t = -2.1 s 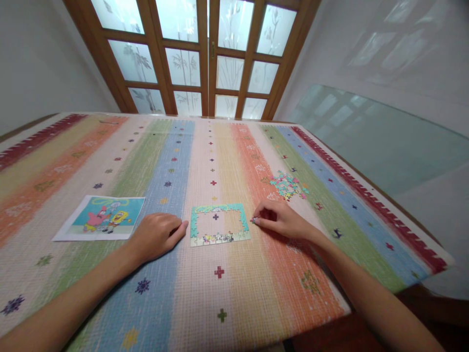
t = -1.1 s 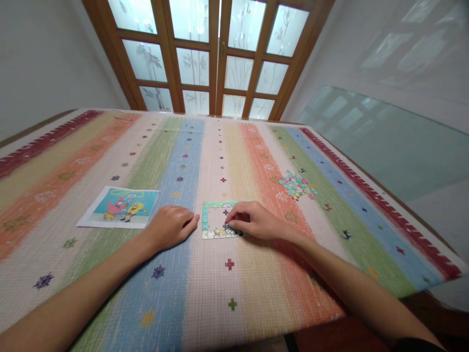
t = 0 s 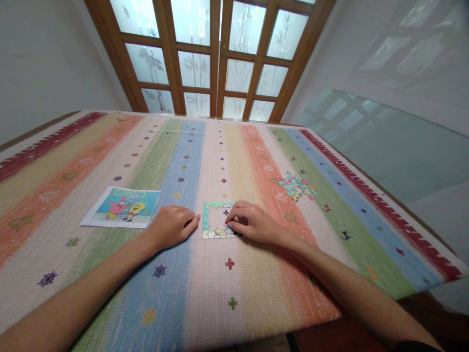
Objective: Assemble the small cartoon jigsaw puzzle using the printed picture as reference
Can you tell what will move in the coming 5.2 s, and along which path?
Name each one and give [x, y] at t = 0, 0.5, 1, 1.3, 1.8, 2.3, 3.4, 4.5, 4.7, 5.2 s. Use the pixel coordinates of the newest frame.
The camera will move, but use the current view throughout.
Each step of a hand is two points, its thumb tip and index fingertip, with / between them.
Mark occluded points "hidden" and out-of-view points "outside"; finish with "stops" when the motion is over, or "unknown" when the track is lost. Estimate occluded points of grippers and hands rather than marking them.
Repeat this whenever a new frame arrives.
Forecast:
small yellow-brown puzzle piece: hidden hidden hidden hidden [295, 197] [296, 200] [293, 200] [244, 217] [239, 220] [237, 223]
right hand: [230, 225]/[228, 228] [228, 225]/[227, 228] [264, 186]/[261, 189] [300, 172]/[291, 171] [298, 197]/[297, 195] [295, 202]/[299, 201] [292, 203]/[295, 202] [247, 217]/[245, 218] [242, 222]/[239, 223] [240, 224]/[236, 227]

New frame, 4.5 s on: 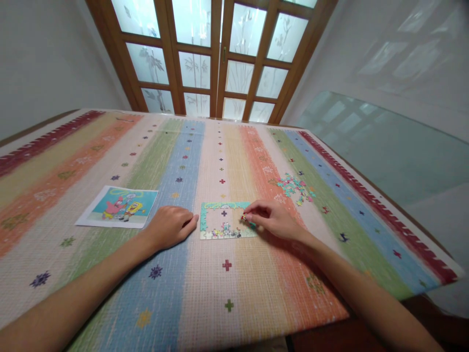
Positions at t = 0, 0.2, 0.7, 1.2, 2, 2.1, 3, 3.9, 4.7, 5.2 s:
small yellow-brown puzzle piece: [242, 218] [237, 222] stops
right hand: [245, 218]/[243, 219] [240, 223]/[237, 225] [238, 225]/[234, 228] [239, 224]/[236, 228] [240, 223]/[237, 228] [242, 222]/[237, 225] [241, 227]/[238, 231] [263, 203]/[262, 206] [302, 200]/[304, 202] [297, 199]/[305, 200]

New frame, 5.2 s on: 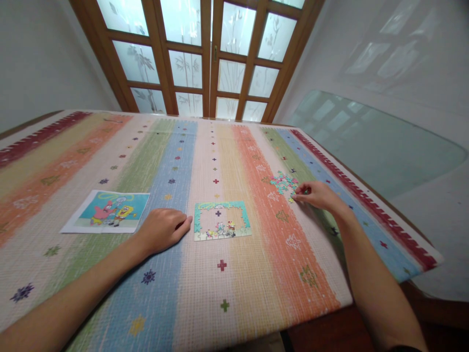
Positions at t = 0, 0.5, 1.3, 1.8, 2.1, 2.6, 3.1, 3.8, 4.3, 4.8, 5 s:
small teal puzzle piece: [293, 195] [254, 202] [225, 227] stops
right hand: [290, 196]/[297, 197] [255, 200]/[256, 200] [229, 228]/[227, 229] [230, 225]/[230, 227] [234, 228]/[229, 230] [233, 237]/[224, 235] [232, 239]/[224, 236] [232, 243]/[225, 239] [231, 244]/[227, 239] [234, 245]/[226, 220] [244, 220]/[239, 204]

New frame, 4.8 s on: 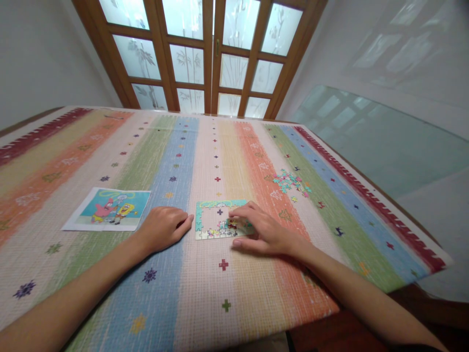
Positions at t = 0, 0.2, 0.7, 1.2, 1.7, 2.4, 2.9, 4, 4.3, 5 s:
small yellow and teal puzzle piece: hidden hidden hidden [300, 188] [281, 188] [229, 213] [230, 213] [232, 218] stops
right hand: [236, 244]/[228, 219] [246, 219]/[241, 203] [298, 188]/[291, 176] [299, 190]/[301, 193] [281, 188]/[284, 191] [232, 214]/[229, 216] [232, 213]/[229, 215] [242, 225]/[233, 227] [240, 224]/[233, 228] [240, 222]/[232, 225]

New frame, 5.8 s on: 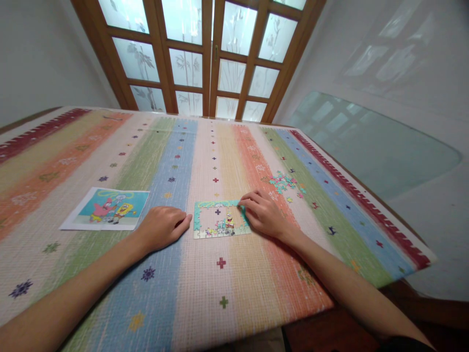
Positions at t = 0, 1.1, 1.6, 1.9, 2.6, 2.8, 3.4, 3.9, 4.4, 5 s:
small yellow puzzle piece: [289, 199] [290, 200] [287, 200] [287, 199] [270, 203] [246, 215] [233, 215] stops
right hand: [246, 208]/[238, 210] [293, 202]/[293, 203] [287, 203]/[290, 203] [290, 204]/[286, 201] [270, 204]/[272, 205] [249, 214]/[249, 214] [237, 216]/[235, 217] [237, 214]/[236, 218] [236, 222]/[232, 224] [237, 222]/[231, 224]

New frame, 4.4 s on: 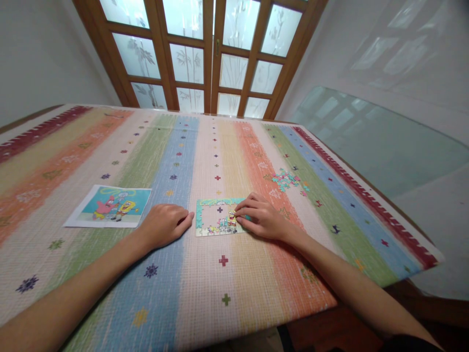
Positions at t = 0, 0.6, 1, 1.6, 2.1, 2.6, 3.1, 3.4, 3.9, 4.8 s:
small multicolored puzzle piece: hidden hidden hidden hidden hidden hidden [297, 183] [296, 184] [284, 181] [238, 217]
right hand: [238, 220]/[234, 222] [239, 220]/[234, 222] [243, 218]/[235, 221] [248, 214]/[239, 213] [244, 217]/[236, 218] [258, 196]/[253, 194] [297, 185]/[299, 186] [295, 184]/[295, 187] [285, 181]/[287, 183] [241, 219]/[236, 220]

